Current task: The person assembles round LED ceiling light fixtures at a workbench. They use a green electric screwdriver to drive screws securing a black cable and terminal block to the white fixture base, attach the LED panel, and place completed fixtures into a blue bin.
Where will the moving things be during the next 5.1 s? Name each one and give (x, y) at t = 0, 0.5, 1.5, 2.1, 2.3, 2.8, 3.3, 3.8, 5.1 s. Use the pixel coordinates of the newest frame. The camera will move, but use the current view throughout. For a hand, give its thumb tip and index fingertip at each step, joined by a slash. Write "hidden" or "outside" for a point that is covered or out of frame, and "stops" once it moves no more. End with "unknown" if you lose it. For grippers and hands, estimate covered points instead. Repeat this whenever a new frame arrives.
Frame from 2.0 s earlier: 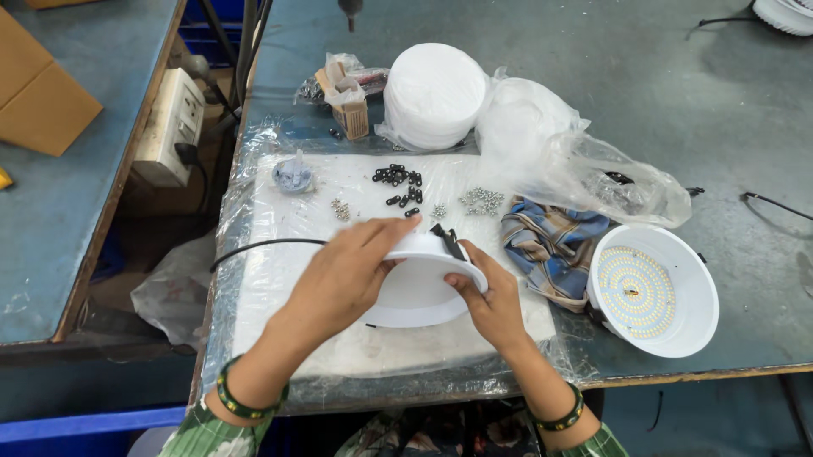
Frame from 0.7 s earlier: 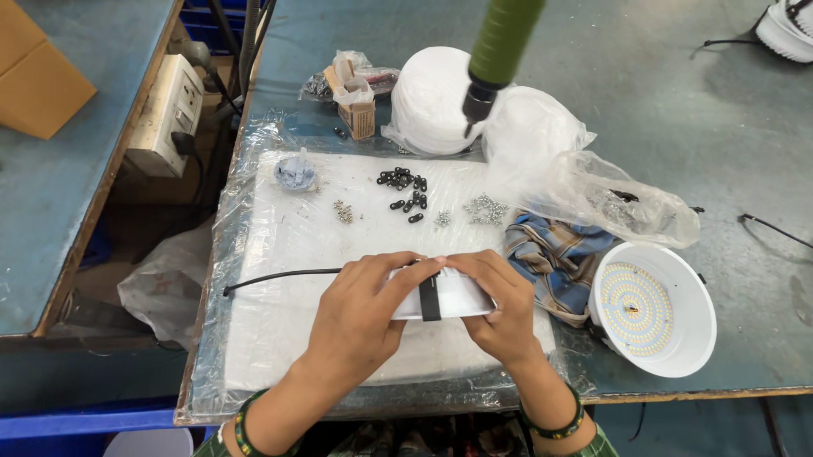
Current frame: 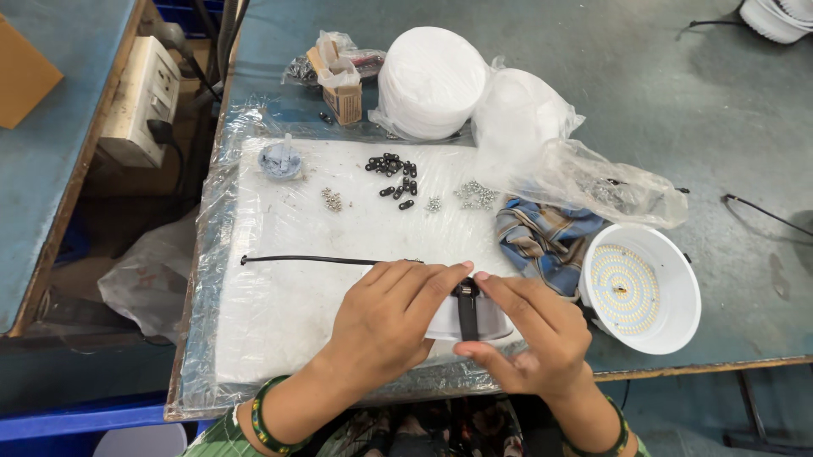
white round light fixture with diffuser and black cable: (455, 308) (439, 313) (420, 313) (415, 306) (417, 308) (431, 304) (429, 302) (436, 314) (437, 305)
left hand: (434, 317)/(465, 261) (407, 307)/(465, 260) (375, 319)/(413, 257) (368, 310)/(402, 246) (367, 313)/(403, 245) (396, 309)/(426, 236) (402, 311)/(427, 234) (436, 307)/(466, 247) (430, 308)/(459, 236)
right hand: (455, 342)/(488, 276) (457, 265)/(472, 266) (483, 216)/(481, 205) (477, 223)/(480, 217) (470, 226)/(471, 222) (480, 231)/(478, 226) (481, 233)/(480, 228) (479, 319)/(476, 312) (468, 298)/(466, 264)

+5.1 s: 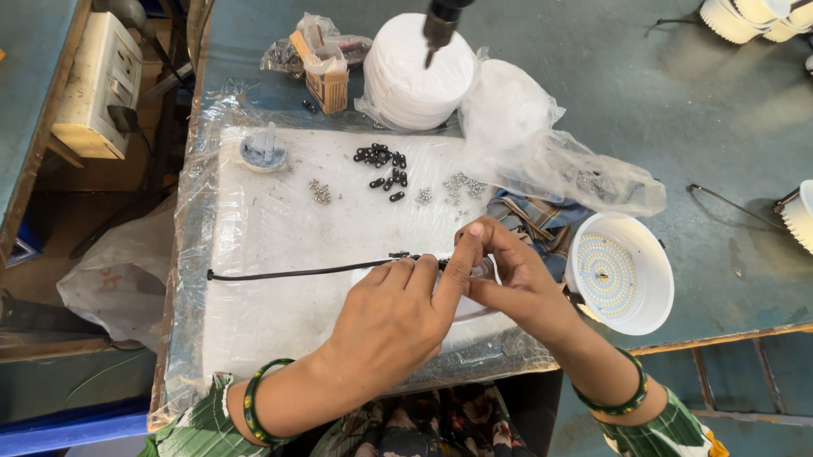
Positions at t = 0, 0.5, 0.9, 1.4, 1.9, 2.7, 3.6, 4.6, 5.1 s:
white round light fixture with diffuser and black cable: (438, 294) (433, 284) (434, 283) (449, 291) (445, 292) (439, 283) (425, 316) (368, 306) outside
green electric screwdriver: (442, 19) (442, 19) (520, 91) (687, 245) (675, 240) (648, 219) (683, 109) (522, 106) (522, 106)
left hand: (431, 298)/(463, 225) (421, 289)/(450, 214) (421, 284)/(447, 215) (429, 294)/(469, 221) (435, 291)/(472, 221) (429, 284)/(461, 210) (395, 311)/(434, 255) (320, 314)/(313, 283) outside
right hand: (466, 287)/(464, 253) (464, 118)/(458, 76) unknown

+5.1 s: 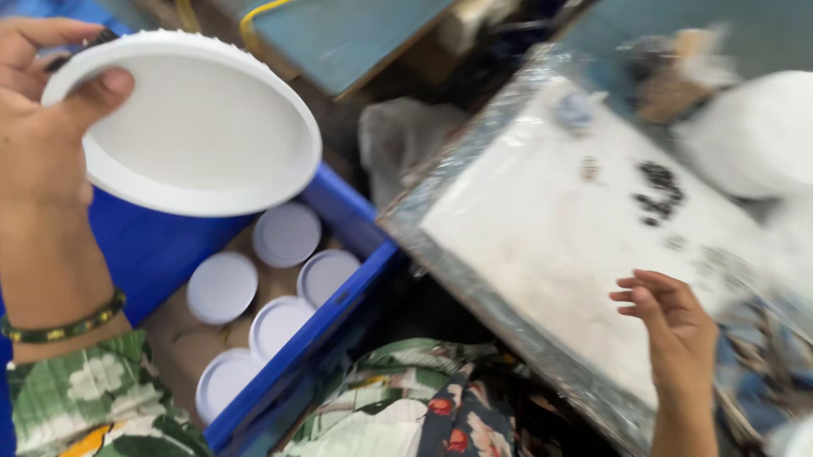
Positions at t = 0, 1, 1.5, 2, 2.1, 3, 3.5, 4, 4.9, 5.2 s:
white round light fixture with diffuser and black cable: (184, 123) (140, 365) (151, 364) (152, 352) (150, 349) hidden hidden hidden hidden hidden
white round light fixture with exposed LED panel and black cable: outside outside outside outside outside outside outside (762, 388) outside outside
blue and beige plaid cloth: (762, 368) (762, 368) (762, 368) (762, 368) (762, 368) (762, 368) (762, 368) (762, 368) (713, 354) (711, 354)
left hand: (138, 88)/(100, 45) (175, 326)/(184, 325) (180, 328)/(185, 325) (168, 337)/(159, 336) (195, 306)/(191, 315) (451, 278)/(481, 231) (465, 301)/(484, 265) (473, 297)/(490, 265) (687, 394)/(743, 334) (685, 396)/(742, 341)
right hand: (636, 289)/(634, 274) (580, 292)/(584, 279) unknown

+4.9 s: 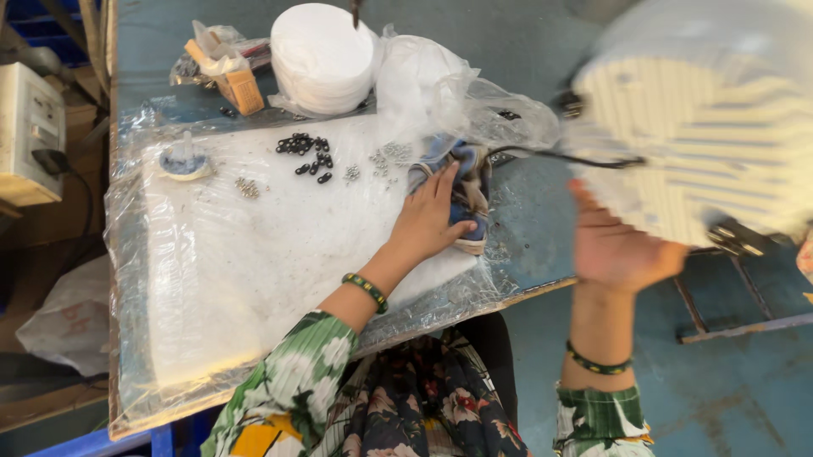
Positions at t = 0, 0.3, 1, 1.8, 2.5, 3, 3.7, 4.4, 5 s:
white round light fixture with exposed LED panel and black cable: (696, 127) (754, 140) (350, 262) (328, 265) (325, 270) stops
left hand: (476, 226)/(455, 163) (476, 229)/(458, 167) (296, 268)/(290, 237) (305, 270)/(305, 259) (310, 261)/(307, 252) (311, 257)/(307, 249) (310, 264)/(307, 257) (299, 264)/(291, 259) (310, 269)/(304, 259)
right hand: (695, 227)/(673, 164) outside/(748, 139) (401, 311)/(411, 292) (386, 280)/(326, 320) (367, 283)/(361, 265) (343, 269)/(327, 256) (347, 275)/(326, 266) (410, 314)/(406, 289) (401, 374)/(395, 353)

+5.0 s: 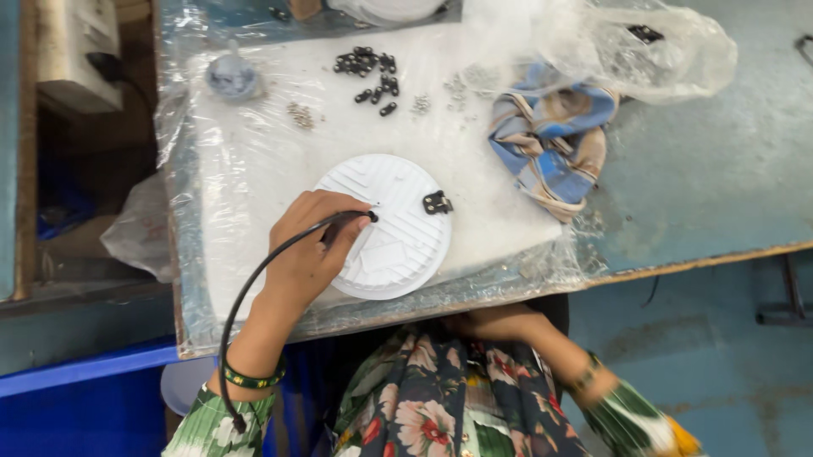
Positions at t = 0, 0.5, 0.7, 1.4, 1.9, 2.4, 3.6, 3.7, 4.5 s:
white round light fixture with exposed LED panel and black cable: (379, 226) (365, 227) (361, 228) (378, 224) stops
left hand: (367, 219)/(360, 207) (348, 226)/(342, 213) (344, 228)/(339, 219) (385, 223)/(374, 212) (370, 223)/(367, 204) (371, 224)/(370, 209) (370, 226)/(364, 215) (370, 226)/(364, 218) (353, 245)/(371, 221)
right hand: (449, 323)/(443, 300) (366, 241)/(368, 224) (355, 237)/(358, 224) (382, 232)/(387, 216) (398, 229)/(391, 213) (416, 233)/(391, 215) (390, 225)/(391, 212) (387, 224)/(392, 214) (416, 228)/(396, 215)

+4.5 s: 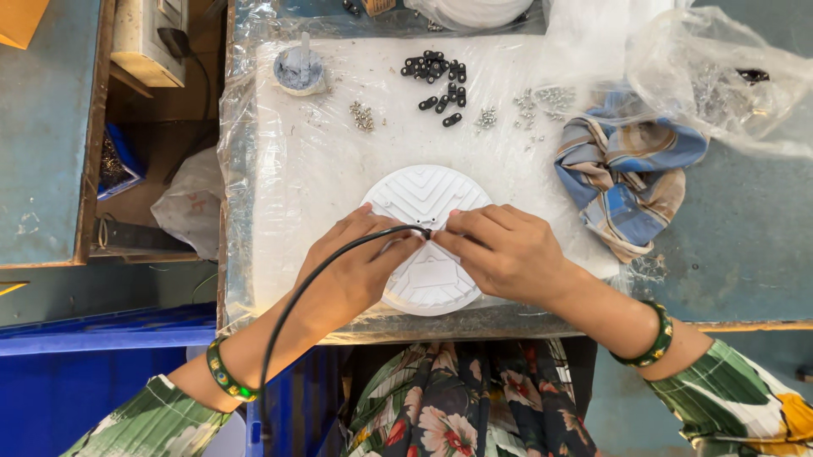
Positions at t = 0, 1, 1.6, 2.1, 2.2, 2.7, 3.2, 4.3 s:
left hand: (394, 257)/(416, 237) (407, 255)/(412, 231) (430, 174)/(426, 165) (433, 172)/(420, 167) (433, 174)/(420, 167) (432, 163)/(422, 159) (431, 132)/(417, 148) (436, 72)/(433, 64)
right hand: (461, 249)/(442, 234) (469, 245)/(441, 229) (472, 242)/(440, 222) (455, 237)/(431, 223) (449, 234)/(432, 223) (425, 268)/(431, 221) (424, 266)/(429, 221) (433, 258)/(432, 216)

